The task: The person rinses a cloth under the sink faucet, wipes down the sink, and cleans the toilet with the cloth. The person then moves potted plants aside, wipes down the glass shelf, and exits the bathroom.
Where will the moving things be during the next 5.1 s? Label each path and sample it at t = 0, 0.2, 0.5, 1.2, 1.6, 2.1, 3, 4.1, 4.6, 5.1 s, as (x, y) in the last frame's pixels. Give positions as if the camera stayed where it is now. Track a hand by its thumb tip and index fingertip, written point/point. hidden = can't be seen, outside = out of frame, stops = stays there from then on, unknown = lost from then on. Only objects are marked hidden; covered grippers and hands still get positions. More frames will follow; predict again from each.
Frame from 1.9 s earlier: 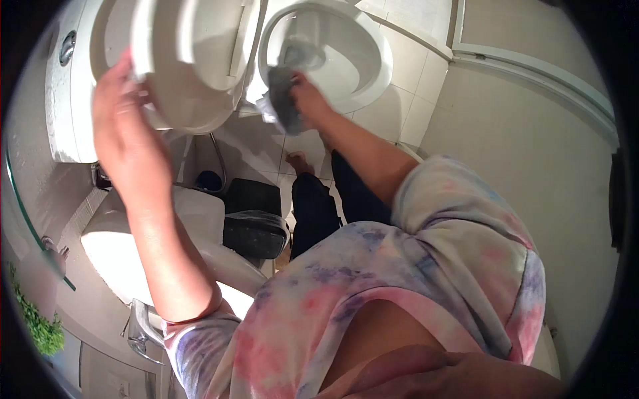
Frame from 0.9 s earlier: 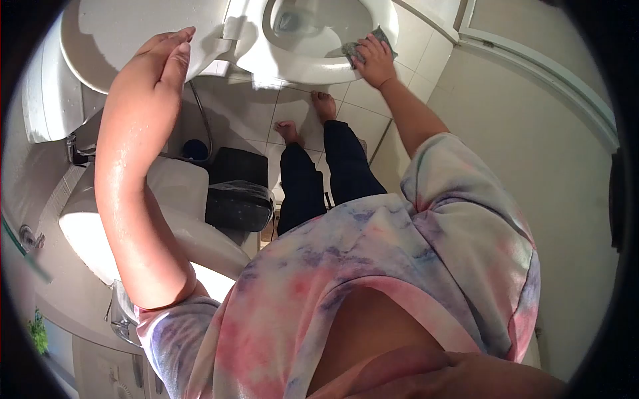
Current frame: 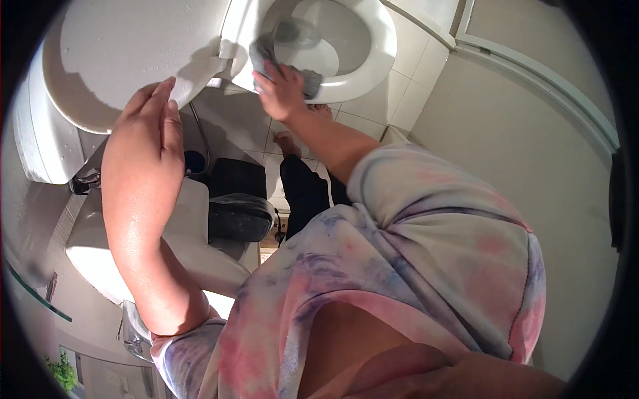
gray cleaning cloth: (282, 68) (362, 72) (364, 9) (201, 45) outside (154, 62) hidden (180, 340) (189, 335) (199, 398)
left hand: (167, 101)/(167, 84) (170, 103)/(171, 83) (158, 103)/(159, 87) (149, 104)/(156, 97) (144, 122)/(148, 108) (167, 131)/(169, 123) (172, 146)/(171, 148) (144, 322)/(180, 298) (200, 339)/(201, 326) (217, 394)/(216, 386)
right hand: (259, 92)/(254, 72) (343, 88)/(337, 75) (357, 15)/outside (194, 59)/(195, 41) outside (142, 114)/(131, 105) outside (233, 361)/(230, 367) (187, 339)/(177, 335) outside

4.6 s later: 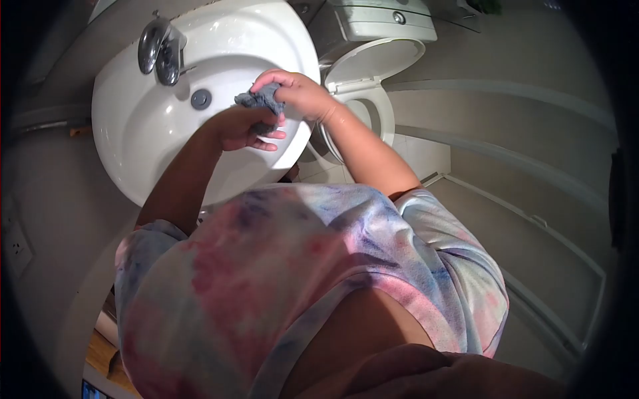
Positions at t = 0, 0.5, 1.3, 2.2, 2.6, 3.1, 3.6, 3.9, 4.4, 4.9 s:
gray cleaning cloth: (263, 102) (233, 103) (249, 80) (342, 134) (371, 131) (374, 70) (340, 91) (378, 65) (328, 94) (354, 106)
left hand: (274, 113)/(280, 113) (241, 137)/(254, 132) (249, 83)/(244, 87) (353, 155)/(331, 143) (344, 101)/(326, 95) (339, 96)/(341, 94) (327, 95)/(334, 92) (327, 95)/(334, 93) (326, 97)/(332, 95) (324, 100)/(327, 97)
right hand: (273, 98)/(256, 89) (217, 124)/(221, 110) (237, 42)/(247, 54) (353, 144)/(354, 121) (384, 146)/(378, 139) (363, 76)/(364, 73) (323, 85)/(330, 82) (378, 58)/(387, 58) (335, 88)/(336, 84) (341, 100)/(350, 98)

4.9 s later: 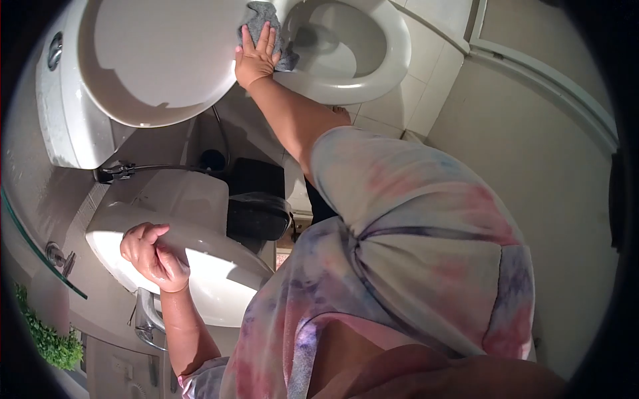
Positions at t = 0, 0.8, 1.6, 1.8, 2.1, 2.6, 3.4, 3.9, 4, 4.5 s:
gray cleaning cloth: (265, 30) (389, 18) (258, 58) (185, 89) hidden hidden hidden hidden hidden hidden
left hand: (167, 245)/(165, 226) (168, 246)/(164, 224) (155, 265)/(154, 254) (154, 270)/(155, 263) (156, 277)/(146, 273) unknown
right hand: (241, 51)/(248, 32) (380, 29)/(376, 14) (264, 43)/(246, 21) (199, 80)/(186, 10) unknown

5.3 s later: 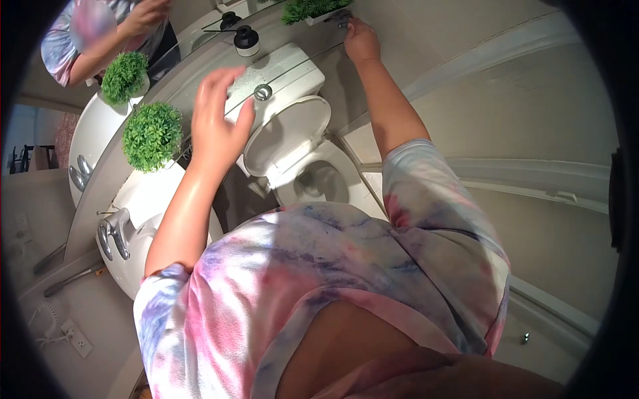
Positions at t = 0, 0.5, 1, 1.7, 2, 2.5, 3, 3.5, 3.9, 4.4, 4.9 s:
gray cleaning cloth: (341, 22) (343, 38) (347, 28) (336, 41) (270, 79) (336, 57) (245, 132) (350, 89) (309, 49) (299, 52) (317, 38)
round green plant in white pot: (154, 138) (155, 137) (159, 128) (160, 121) (161, 119) (155, 126) (147, 134) (144, 135) (142, 141) (134, 151) (138, 148)
left hand: (246, 99)/(236, 72) (182, 154)/(129, 149) (183, 144)/(150, 134) (182, 139)/(153, 125) (181, 137)/(157, 124) (175, 141)/(154, 131) (169, 145)/(153, 137) (169, 145)/(153, 136) (166, 152)/(153, 146) (159, 161)/(145, 156) (162, 160)/(148, 155)
right hand: (348, 26)/(348, 21) (339, 31)/(342, 27) (343, 23)/(346, 19) (346, 27)/(341, 27) (284, 59)/(281, 65) (338, 40)/(331, 41) (247, 104)/(246, 112) (349, 71)/(351, 75) (310, 46)/(324, 35) (278, 65)/(286, 52) (312, 40)/(322, 33)

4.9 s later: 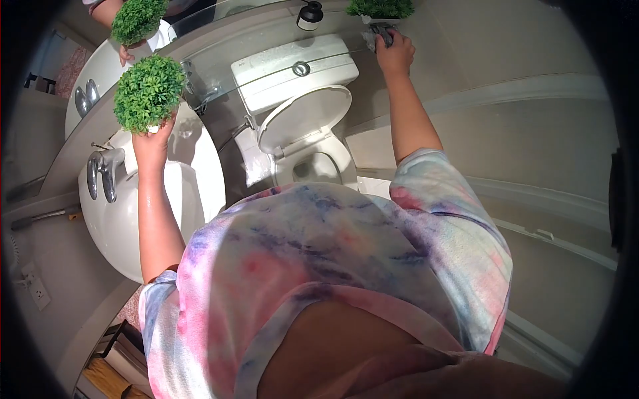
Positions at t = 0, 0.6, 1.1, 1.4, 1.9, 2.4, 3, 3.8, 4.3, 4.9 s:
gray cleaning cloth: (379, 36) (403, 55) (370, 30) (315, 44) (288, 41) (208, 70) (372, 31) (355, 45) (368, 37) (214, 82)
round green plant in white pot: (150, 95) (152, 92) (165, 93) (165, 95) (168, 95) (166, 94) (163, 100) stops
left hand: (171, 115)/(159, 105) (174, 113)/(161, 102) (187, 117)/(177, 102) (186, 119)/(178, 106) (187, 120)/(179, 104) (184, 121)/(180, 105) (181, 126)/(180, 112) (178, 130)/(176, 110) stops
right hand: (375, 36)/(387, 33) (394, 46)/(394, 45) (393, 31)/(382, 13) (350, 30)/(334, 17) (313, 28)/(298, 15) (213, 57)/(189, 61) (391, 29)/(376, 18) (368, 24)/(358, 24) (378, 19)/(370, 19) (221, 63)/(209, 69)

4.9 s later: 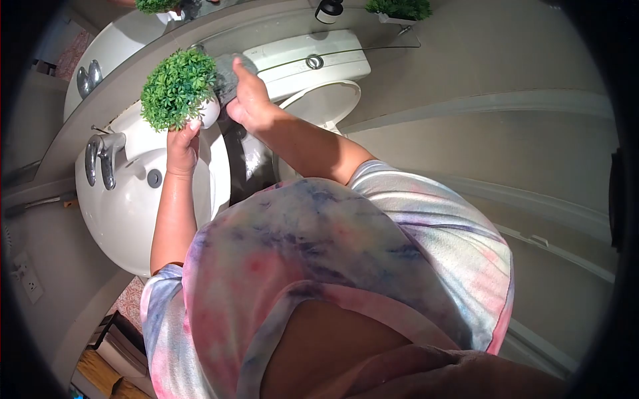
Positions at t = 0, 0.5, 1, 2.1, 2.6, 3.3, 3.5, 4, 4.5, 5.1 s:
gray cleaning cloth: (233, 78) (268, 42) (230, 60) (269, 104) (322, 173) (397, 70) (411, 66) (280, 146) (183, 236) hidden
round green plant in white pot: (182, 92) (178, 92) (174, 95) (216, 30) (216, 44) stops
left hand: (193, 124)/(193, 104) (191, 121)/(190, 101) (187, 120)/(188, 94) (228, 57)/(214, 43) (229, 70)/(213, 52) (169, 145)/(143, 126) (152, 187)/(129, 173) (154, 261)/(142, 257) (173, 302)/(167, 301) (177, 334)/(178, 329)
right hand: (243, 60)/(228, 65) (267, 41)/(280, 14) (225, 48)/(232, 29) (302, 116)/(289, 105) (333, 174)/(325, 162) (390, 40)/(394, 19) (403, 38)/(409, 19) (293, 119)/(277, 116) (178, 239)/(171, 228) (159, 269)/(158, 251)

